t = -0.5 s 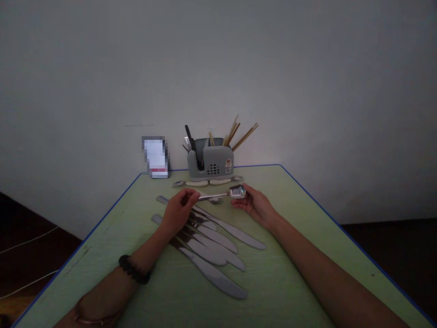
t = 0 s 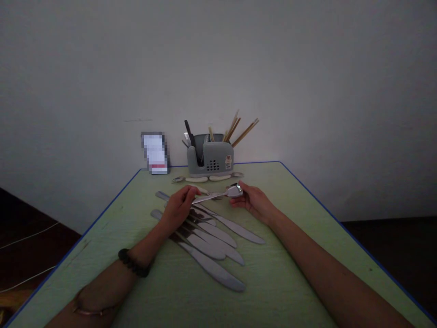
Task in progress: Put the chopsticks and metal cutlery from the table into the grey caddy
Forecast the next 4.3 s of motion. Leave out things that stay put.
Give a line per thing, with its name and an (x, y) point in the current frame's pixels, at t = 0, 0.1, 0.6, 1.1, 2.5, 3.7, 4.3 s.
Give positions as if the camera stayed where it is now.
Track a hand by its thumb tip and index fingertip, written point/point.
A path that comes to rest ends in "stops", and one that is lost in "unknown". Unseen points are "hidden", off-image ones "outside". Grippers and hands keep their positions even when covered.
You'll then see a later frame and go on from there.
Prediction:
all-metal spoon: (218, 195) (218, 195) (219, 195) (218, 200) (246, 196) (223, 195) (223, 192)
left hand: (195, 188)/(199, 196) (198, 189)/(199, 200) (205, 196)/(202, 197) (203, 194)/(200, 196) (209, 202)/(209, 209) (211, 210)/(210, 199) (203, 196)/(204, 186)
right hand: (238, 182)/(230, 189) (238, 183)/(230, 189) (238, 190)/(231, 185) (233, 198)/(227, 189) (236, 180)/(230, 190) (240, 177)/(233, 182) (239, 181)/(232, 187)

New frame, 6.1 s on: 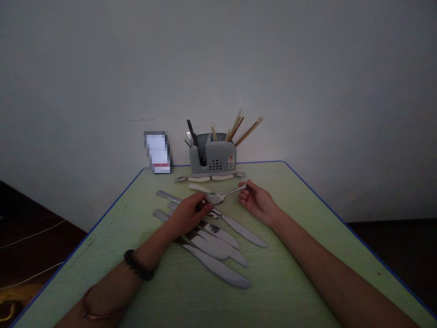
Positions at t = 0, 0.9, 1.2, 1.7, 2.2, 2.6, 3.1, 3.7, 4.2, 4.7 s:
all-metal spoon: (228, 193) (190, 114) (191, 129) hidden hidden hidden hidden hidden hidden hidden
white-handled fork: (229, 177) (229, 177) (229, 177) (229, 177) (229, 177) (229, 177) (229, 177) (227, 177) (223, 188) (218, 195)
left hand: (211, 204)/(209, 206) (207, 204)/(209, 206) (207, 204)/(209, 207) (207, 205)/(211, 207) (207, 205)/(211, 207) (208, 206)/(213, 207) (195, 193)/(195, 181) (196, 195)/(193, 186) (198, 195)/(199, 190) (201, 195)/(203, 186)
right hand: (243, 177)/(241, 183) (192, 101)/(193, 111) (188, 118)/(191, 126) (192, 137)/(196, 141) (202, 139)/(198, 134) (235, 191)/(227, 187) (229, 187)/(229, 174) (229, 186)/(232, 173) (225, 187)/(228, 190) (220, 196)/(221, 196)

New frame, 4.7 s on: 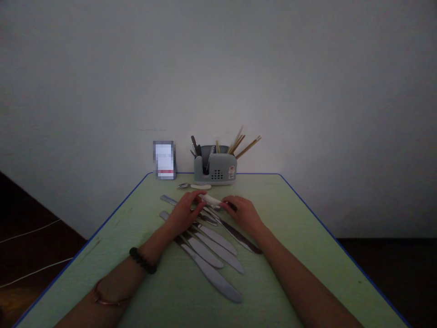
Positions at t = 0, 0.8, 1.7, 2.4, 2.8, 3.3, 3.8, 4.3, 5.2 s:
white-handled fork: (218, 203) (218, 205) (229, 192) (232, 178) (211, 149) (207, 157) (204, 156) (207, 159) (207, 159)
white-handled spoon: (195, 186) (195, 186) (195, 186) (195, 186) (195, 186) (195, 186) (195, 186) (195, 186) (195, 195)
left hand: (204, 202)/(206, 194) (213, 208)/(211, 200) (211, 206)/(210, 197) (198, 194)/(201, 193) (196, 198)/(201, 193) (197, 201)/(203, 198) (198, 202)/(203, 201) (201, 201)/(198, 187) (202, 199)/(198, 190)
right hand: (221, 204)/(221, 204) (218, 206)/(218, 202) (229, 193)/(234, 192) (238, 174)/(239, 173) (208, 143)/(207, 140) (201, 153)/(204, 152) (202, 148)/(200, 147) (231, 199)/(227, 193) (225, 207)/(217, 203)

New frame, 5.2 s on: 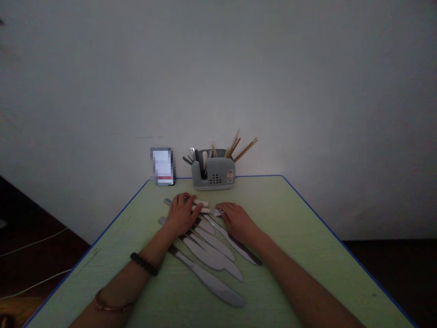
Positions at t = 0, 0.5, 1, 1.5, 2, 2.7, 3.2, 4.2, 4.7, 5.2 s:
white-handled spoon: (194, 201) (201, 206) (211, 209) (213, 202) (220, 205) (224, 205) (223, 202) (205, 162) (204, 165) (202, 169)
white-handled fork: (209, 210) (222, 219) stops
left hand: (200, 205)/(196, 196) (195, 206)/(200, 200) (198, 212)/(210, 206) (202, 206)/(206, 198) (205, 209)/(207, 212) (205, 213)/(206, 219) (204, 208)/(204, 216) (199, 203)/(201, 207) (199, 205)/(201, 209) (202, 210)/(203, 212)
right hand: (223, 213)/(215, 209) (236, 207)/(228, 200) (222, 212)/(221, 199) (226, 202)/(226, 196) (230, 196)/(232, 203) (235, 194)/(237, 200) (232, 194)/(234, 196) (199, 154)/(202, 153) (196, 158)/(196, 160) (232, 209)/(228, 207)

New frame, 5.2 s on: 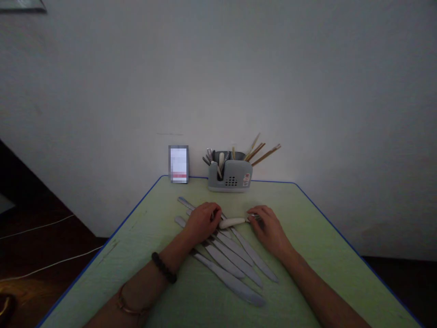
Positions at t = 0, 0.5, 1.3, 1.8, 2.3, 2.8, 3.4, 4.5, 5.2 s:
white-handled fork: (241, 220) (236, 222) (235, 215) (240, 212) (247, 217) (246, 209) (221, 160) (217, 168) hidden
left hand: (220, 212)/(221, 214) (231, 224)/(231, 220) (227, 212)/(224, 202) (225, 205)/(222, 199) (231, 217)/(231, 218) (227, 213)/(230, 212) (220, 210)/(223, 207) (220, 208)/(221, 213) (224, 215)/(224, 213)
right hand: (252, 214)/(248, 212) (241, 221)/(239, 221) (240, 218)/(235, 216) (242, 215)/(242, 213) (252, 211)/(249, 210) (252, 206)/(253, 207) (223, 151)/(218, 146) (229, 182)/(225, 171) (235, 234)/(232, 218)

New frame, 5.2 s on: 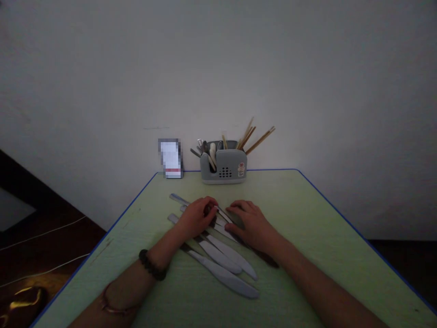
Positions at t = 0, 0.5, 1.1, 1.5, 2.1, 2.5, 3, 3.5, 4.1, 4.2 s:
bunch of metal table knives: (220, 243) (222, 230) (221, 213) (224, 215) (223, 216) (224, 212) (225, 209) (223, 213) stops
left hand: (216, 208)/(218, 206) (221, 253)/(227, 217) (214, 220)/(207, 197) (220, 237)/(220, 205) (219, 220)/(220, 213) (217, 216)/(212, 205) (212, 211)/(211, 199) (215, 216)/(210, 211) (216, 213)/(211, 213) (214, 210)/(212, 208)
right hand: (228, 226)/(226, 211) (229, 224)/(234, 201) (240, 210)/(245, 196) (226, 226)/(235, 199) (230, 219)/(230, 210) (233, 217)/(237, 211) (241, 203)/(242, 200) (234, 216)/(235, 208) (237, 214)/(236, 206) (238, 213)/(239, 208)

